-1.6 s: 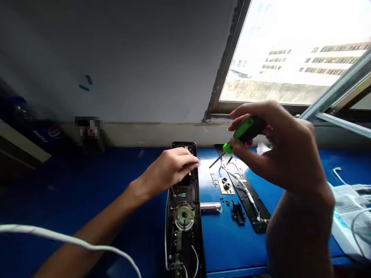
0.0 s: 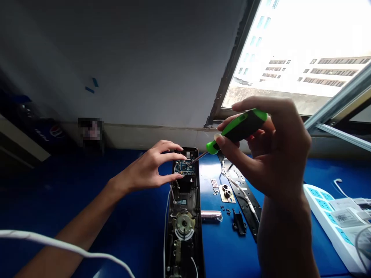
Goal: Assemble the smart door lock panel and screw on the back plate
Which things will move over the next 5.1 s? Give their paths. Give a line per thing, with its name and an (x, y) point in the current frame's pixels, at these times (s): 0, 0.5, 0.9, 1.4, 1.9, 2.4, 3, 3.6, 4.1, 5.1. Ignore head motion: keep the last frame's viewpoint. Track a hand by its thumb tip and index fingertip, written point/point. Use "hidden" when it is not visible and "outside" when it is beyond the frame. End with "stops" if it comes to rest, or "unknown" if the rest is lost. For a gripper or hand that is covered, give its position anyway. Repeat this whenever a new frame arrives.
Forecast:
green and black screwdriver: (229, 135) (186, 140) (185, 141) (179, 146) (181, 148) (182, 150) (182, 154) (184, 154) (185, 155) (191, 150)
left hand: (182, 175)/(188, 161) (173, 180)/(181, 166) (173, 180)/(180, 166) (173, 180)/(180, 167) (175, 179)/(182, 156) (176, 181)/(185, 153) stops
right hand: (222, 142)/(235, 115) (184, 147)/(180, 126) (183, 148)/(180, 126) (181, 153)/(165, 128) (175, 153)/(168, 135) (178, 155)/(172, 140) (176, 153)/(171, 147) (178, 157)/(173, 150) (181, 160)/(176, 150) (187, 156)/(179, 140)

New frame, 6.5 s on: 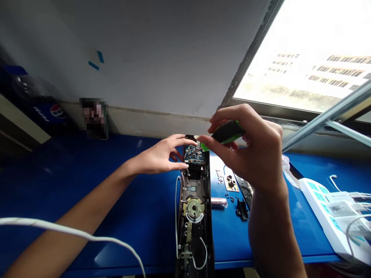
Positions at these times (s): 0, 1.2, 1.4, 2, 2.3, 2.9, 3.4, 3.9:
green and black screwdriver: (218, 137) (253, 127) (265, 126) (271, 154) (278, 155) (272, 154) (276, 122) (242, 120)
left hand: (189, 167)/(198, 145) (193, 155)/(195, 156) (194, 154)/(196, 156) (221, 171)/(222, 177) (220, 173)/(222, 179) (225, 167)/(226, 168) (208, 163)/(210, 141) (210, 166)/(207, 143)
right hand: (211, 139)/(210, 127) (242, 130)/(260, 111) (253, 128)/(269, 108) (267, 155)/(262, 145) (273, 157)/(269, 148) (269, 156)/(263, 144) (264, 127)/(284, 106) (236, 123)/(240, 107)

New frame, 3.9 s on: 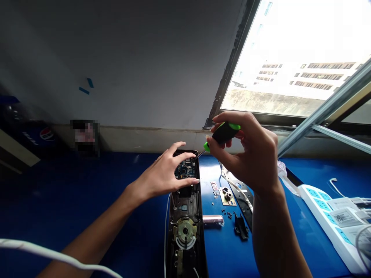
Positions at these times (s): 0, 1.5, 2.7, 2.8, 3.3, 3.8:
green and black screwdriver: (219, 137) (220, 137) (221, 139) (220, 139) (220, 138) (249, 134)
left hand: (199, 183)/(196, 157) (199, 185)/(197, 157) (199, 185)/(197, 158) (199, 185)/(197, 158) (201, 184)/(198, 157) (193, 163)/(196, 162)
right hand: (215, 140)/(214, 125) (212, 142)/(215, 121) (213, 142)/(214, 122) (213, 143)/(213, 121) (216, 140)/(214, 122) (239, 136)/(255, 119)

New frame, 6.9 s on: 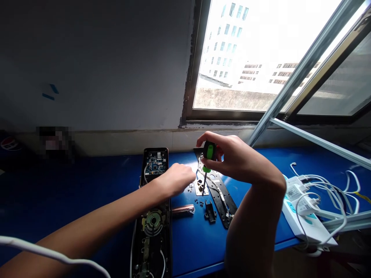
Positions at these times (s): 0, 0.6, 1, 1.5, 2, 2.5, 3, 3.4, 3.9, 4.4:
green and black screwdriver: (208, 159) (188, 158) (169, 140) (150, 132) (140, 131) (140, 131) (139, 132) (135, 134) (144, 134) (146, 135)
left hand: (185, 179)/(184, 187) (166, 170)/(169, 171) (146, 160)/(152, 150) (141, 157)/(150, 150) (140, 160)/(148, 155) (141, 162)/(148, 155) (145, 168)/(153, 151) stops
right hand: (205, 162)/(199, 151) (186, 162)/(181, 152) (162, 142)/(162, 122) (142, 137)/(145, 113) (136, 135)/(132, 112) (136, 135)/(130, 106) (126, 135)/(130, 115) (136, 139)/(118, 115) (142, 141)/(132, 123) (146, 139)/(131, 120)

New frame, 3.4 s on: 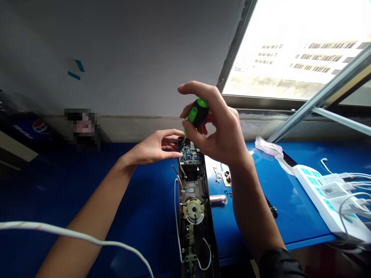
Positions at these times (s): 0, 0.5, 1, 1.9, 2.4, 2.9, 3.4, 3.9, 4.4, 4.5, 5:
green and black screwdriver: (195, 117) (204, 119) (207, 120) (206, 122) (236, 109) (259, 144) (273, 155) (276, 155) (261, 156) (256, 156) (241, 156)
smart door lock panel: (195, 208) (195, 208) (195, 208) (195, 208) (195, 208) (195, 208) (195, 208) (195, 208) (195, 208) (195, 211) (190, 202)
left hand: (184, 157)/(188, 138) (184, 156)/(188, 139) (185, 157)/(189, 140) (184, 156)/(188, 139) (187, 148)/(186, 147) (213, 166)/(216, 172) (218, 172)/(221, 181) (223, 171)/(223, 179) (225, 193)/(209, 194) (225, 192)/(208, 193) (216, 179)/(202, 182)
right hand: (192, 124)/(181, 92) (196, 127)/(195, 104) (202, 125)/(196, 100) (199, 124)/(193, 102) (222, 121)/(233, 85) (251, 149)/(243, 129) (266, 157)/(260, 145) (269, 158)/(262, 143) (255, 159)/(250, 147) (251, 160)/(246, 148) (236, 159)/(231, 148)

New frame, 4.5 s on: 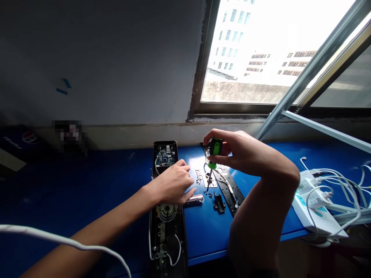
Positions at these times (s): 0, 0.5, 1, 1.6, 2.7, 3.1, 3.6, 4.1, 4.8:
green and black screwdriver: (214, 156) (197, 155) (188, 150) (181, 152) (182, 201) stops
smart door lock panel: (167, 211) (164, 203) (164, 186) stops
left hand: (197, 192)/(182, 193) (191, 180)/(178, 183) (187, 163)/(178, 166) (177, 165)/(177, 166) (161, 175)/(160, 178) (158, 173)/(145, 188) (159, 174)/(150, 185) (161, 176)/(153, 186) (161, 176)/(153, 187)
right hand: (211, 160)/(207, 149) (199, 160)/(196, 150) (192, 155)/(190, 149) (190, 154)/(188, 151) (184, 173)/(185, 173) (179, 173)/(189, 184) (176, 175)/(186, 185) (177, 173)/(186, 182) (191, 166)/(181, 163)

